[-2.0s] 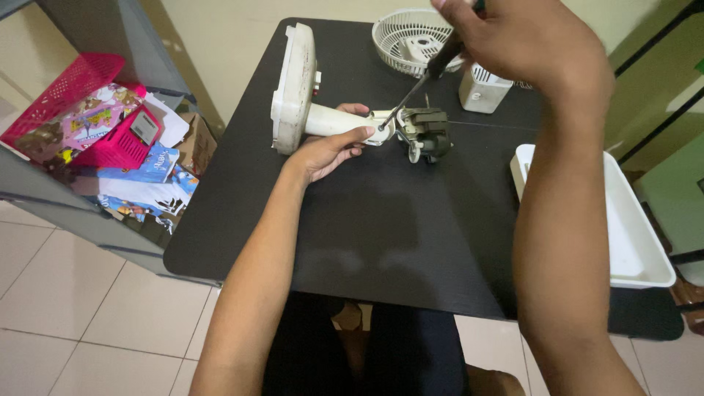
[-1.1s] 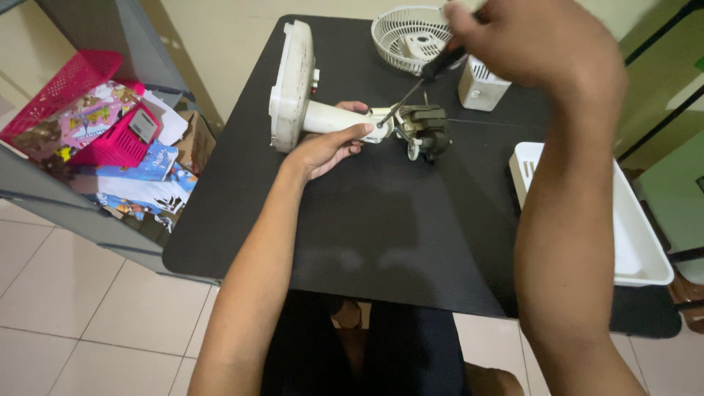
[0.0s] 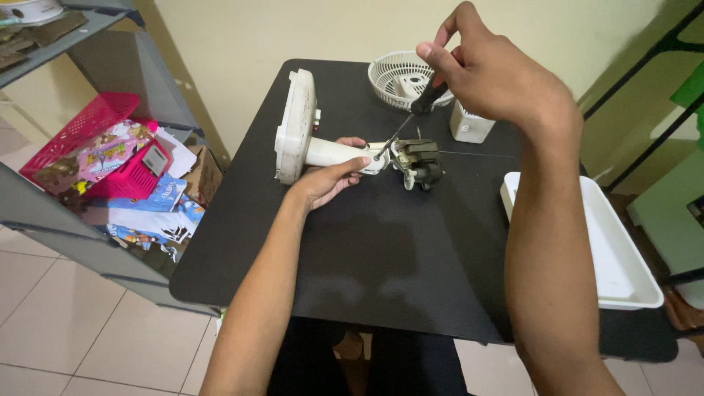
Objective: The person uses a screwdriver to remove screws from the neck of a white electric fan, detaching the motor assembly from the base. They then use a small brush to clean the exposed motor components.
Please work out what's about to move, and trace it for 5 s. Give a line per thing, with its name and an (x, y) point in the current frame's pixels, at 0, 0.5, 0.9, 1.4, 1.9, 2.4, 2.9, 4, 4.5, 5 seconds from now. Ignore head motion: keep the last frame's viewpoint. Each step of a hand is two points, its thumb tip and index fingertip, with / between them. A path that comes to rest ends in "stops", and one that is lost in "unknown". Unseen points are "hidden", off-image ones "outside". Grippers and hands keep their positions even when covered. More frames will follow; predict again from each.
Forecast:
right hand: (422, 47)/(444, 34) (414, 53)/(436, 44) (420, 73)/(440, 24) (441, 79)/(432, 43) (420, 66)/(417, 49) (426, 70)/(457, 58) (422, 84)/(436, 47) (430, 53)/(440, 62) (414, 61)/(435, 49) (430, 89)/(426, 51)

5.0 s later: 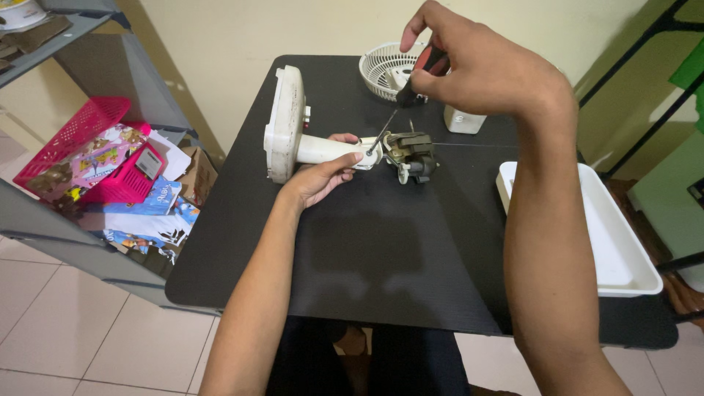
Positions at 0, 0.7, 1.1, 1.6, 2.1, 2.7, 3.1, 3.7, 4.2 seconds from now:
right hand: (416, 80)/(410, 41) (413, 69)/(408, 49) (388, 62)/(405, 42) (399, 69)/(392, 44) (405, 76)/(407, 30) (405, 71)/(407, 39) (414, 76)/(410, 53) (399, 72)/(418, 39) (398, 71)/(415, 36)

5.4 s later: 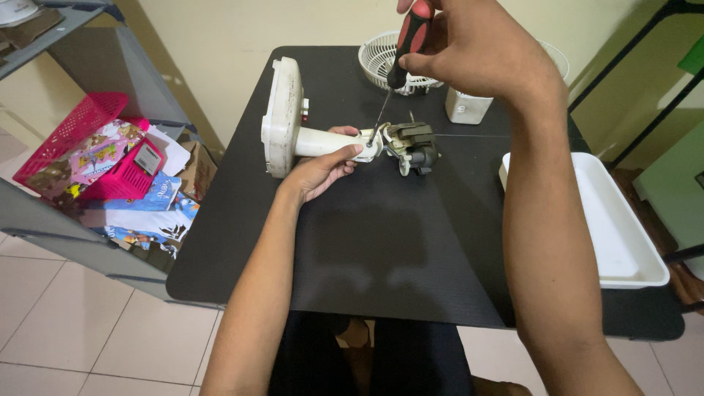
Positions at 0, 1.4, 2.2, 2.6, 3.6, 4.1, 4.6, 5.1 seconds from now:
red and black screwdriver: (395, 80) (394, 80) (388, 77) (382, 78) (390, 76) (399, 73) (402, 64) (399, 63)
left hand: (359, 150)/(357, 133) (358, 150)/(357, 133) (358, 149)/(356, 134) (358, 149)/(357, 134) (358, 152)/(357, 134) (360, 149)/(352, 128) (350, 140)/(343, 123) (349, 138)/(343, 124)
right hand: (404, 64)/(408, 19) (387, 55)/(421, 28) (379, 58)/(409, 30) (368, 43)/(384, 27) (395, 24)/(399, 21) (403, 37)/(419, 23) (423, 30)/(433, 24) (419, 22)/(426, 18)

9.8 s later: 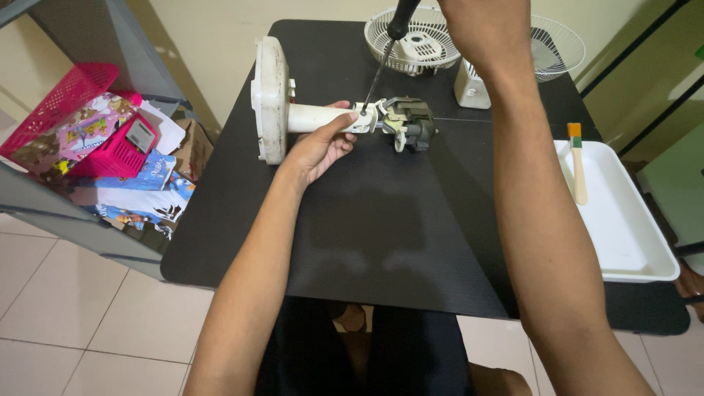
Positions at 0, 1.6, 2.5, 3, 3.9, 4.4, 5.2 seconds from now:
white fan base with neck and motor: (318, 119) (318, 119) (323, 116) (320, 112) (311, 105) (297, 102) (291, 104)
red and black screwdriver: hidden (387, 39) (389, 38) (421, 45) (438, 112) (429, 104) (424, 121)
left hand: (353, 119)/(350, 105) (353, 119)/(350, 105) (363, 121)/(355, 99) (358, 113)/(355, 91) (351, 108)/(326, 69) (343, 105)/(331, 71) (333, 103)/(321, 81)

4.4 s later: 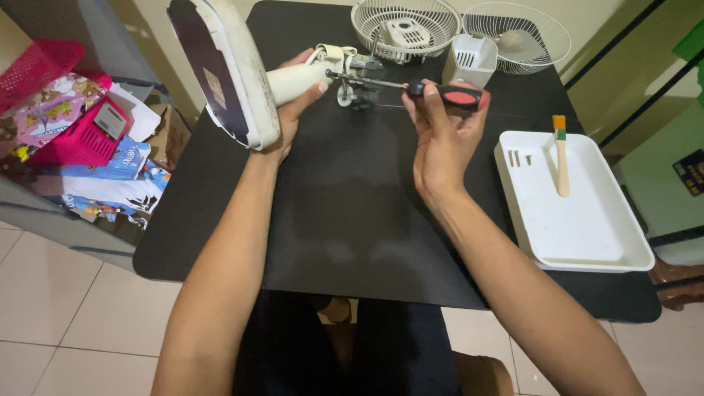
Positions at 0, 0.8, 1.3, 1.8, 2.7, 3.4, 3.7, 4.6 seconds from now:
red and black screwdriver: (414, 89) (409, 107) (411, 108) (410, 106) (396, 100) (406, 94) (424, 95) (412, 109)
left hand: (326, 89)/(313, 53) (315, 87)/(303, 63) (318, 88)/(304, 63) (316, 87)/(303, 64) (312, 87)/(296, 66) (318, 88)/(292, 65) (334, 96)/(314, 61) (334, 102)/(316, 71)
right hand: (431, 92)/(457, 84) (425, 106)/(450, 106) (429, 105)/(449, 106) (428, 106)/(447, 106) (410, 108)/(432, 93) (423, 95)/(444, 84) (446, 88)/(459, 87) (422, 120)/(453, 109)

